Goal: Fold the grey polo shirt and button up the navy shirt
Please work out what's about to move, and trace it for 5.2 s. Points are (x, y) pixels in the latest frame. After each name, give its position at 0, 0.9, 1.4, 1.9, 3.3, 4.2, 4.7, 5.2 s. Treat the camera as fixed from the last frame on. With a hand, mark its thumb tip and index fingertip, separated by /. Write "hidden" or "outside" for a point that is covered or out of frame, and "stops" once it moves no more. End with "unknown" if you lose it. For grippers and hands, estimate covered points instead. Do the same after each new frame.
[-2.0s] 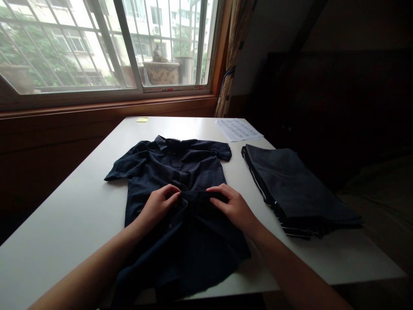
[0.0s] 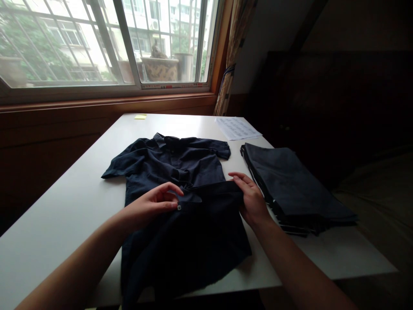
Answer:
left hand: (178, 206)/(182, 195) (169, 198)/(170, 188) (172, 203)/(179, 187) (181, 198)/(182, 197) (184, 205)/(190, 191) (199, 228)/(181, 233) (194, 230)/(189, 225) (179, 192)/(181, 199)
right hand: (234, 176)/(231, 174) (238, 174)/(236, 171) (239, 175)/(236, 172) (240, 174)/(237, 171) (214, 244)/(191, 234) (220, 264)/(205, 265) (213, 214)/(209, 213) (198, 269)/(196, 255)

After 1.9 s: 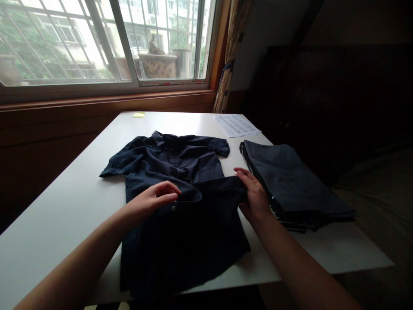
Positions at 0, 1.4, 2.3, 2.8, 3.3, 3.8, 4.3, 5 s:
left hand: (179, 196)/(180, 195) (182, 203)/(189, 189) (198, 225)/(180, 231) (192, 228)/(187, 222) (177, 190)/(180, 197) (171, 195)/(173, 181) stops
right hand: (239, 171)/(236, 169) (212, 241)/(190, 232) (218, 261)/(203, 261) (211, 211)/(207, 210) (197, 266)/(195, 252) (206, 289)/(202, 279) (202, 286)/(196, 285) (177, 279)/(179, 269)

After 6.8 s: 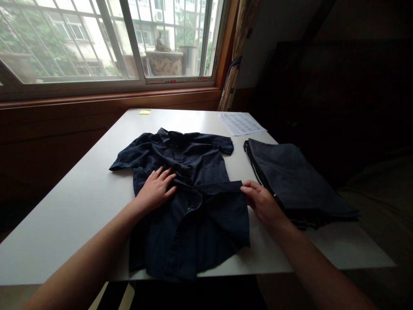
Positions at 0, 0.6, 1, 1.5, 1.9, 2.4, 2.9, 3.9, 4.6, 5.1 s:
right hand: (241, 188)/(243, 192) (240, 189)/(241, 192) (240, 188)/(242, 191) (241, 189)/(242, 191) (241, 188)/(242, 191) (241, 189)/(242, 192) (240, 189)/(242, 192) (214, 229)/(203, 217) (221, 213)/(215, 212) (227, 197)/(225, 188)

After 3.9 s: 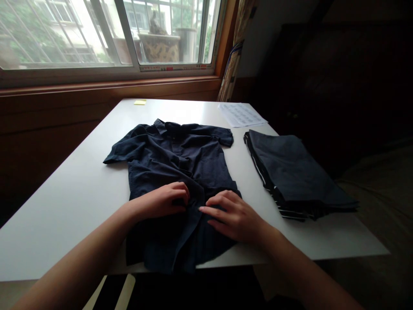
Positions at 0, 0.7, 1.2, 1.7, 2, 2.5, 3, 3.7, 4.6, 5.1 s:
navy short-sleeved button shirt: (182, 179) (182, 178) (183, 182) (181, 191) (180, 197) (179, 194) (180, 206) (179, 201) stops
left hand: (184, 210)/(188, 207) (184, 210)/(188, 207) (177, 180)/(178, 179) (166, 180)/(165, 177) (162, 179)/(157, 185) (127, 160)/(118, 153) unknown
right hand: (213, 221)/(202, 210) (221, 206)/(214, 205) (226, 190)/(224, 180) (218, 290)/(212, 285) (192, 183)/(187, 183) (212, 144)/(215, 137) (235, 167)/(235, 166) (186, 148)/(179, 144) (192, 144)/(188, 144) (192, 142)/(195, 132)

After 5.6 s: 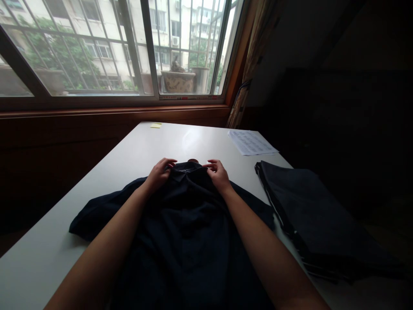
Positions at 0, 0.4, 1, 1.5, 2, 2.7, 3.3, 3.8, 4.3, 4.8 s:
navy short-sleeved button shirt: (187, 235) (187, 235) (186, 237) (183, 222) (193, 230) (193, 228) (192, 243) (186, 237) stops
left hand: (173, 170)/(178, 163) (174, 174)/(176, 165) (171, 171)/(173, 166) (165, 148)/(169, 143) (186, 214)/(188, 208) (163, 189)/(161, 182) (171, 205)/(169, 207) (183, 183)/(183, 182) (186, 185)/(185, 181) (187, 186)/(186, 184)
right hand: (207, 170)/(208, 162) (207, 170)/(209, 160) (200, 180)/(198, 178) (214, 217)/(206, 200) (220, 181)/(213, 172) (224, 184)/(222, 178) (239, 205)/(237, 204) (184, 192)/(187, 186) (193, 183)/(193, 184) (188, 187)/(189, 184)

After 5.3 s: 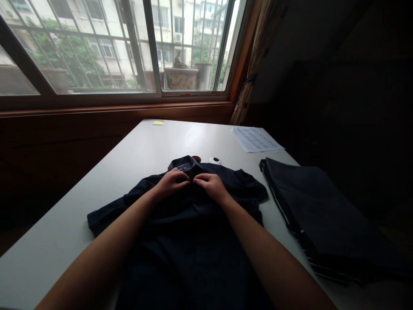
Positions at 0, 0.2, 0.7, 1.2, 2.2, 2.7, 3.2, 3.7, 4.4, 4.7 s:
left hand: (190, 183)/(190, 181) (190, 183)/(191, 181) (192, 184)/(194, 183) (180, 172)/(181, 169) (193, 185)/(195, 182) (197, 190)/(196, 188) stops
right hand: (195, 180)/(193, 180) (195, 180)/(193, 180) (195, 181)/(195, 182) (207, 169)/(209, 169) (201, 186)/(198, 185) (202, 187)/(200, 187) (203, 189)/(200, 189) (204, 190)/(203, 191) (203, 194)/(200, 190) (203, 195)/(200, 191)

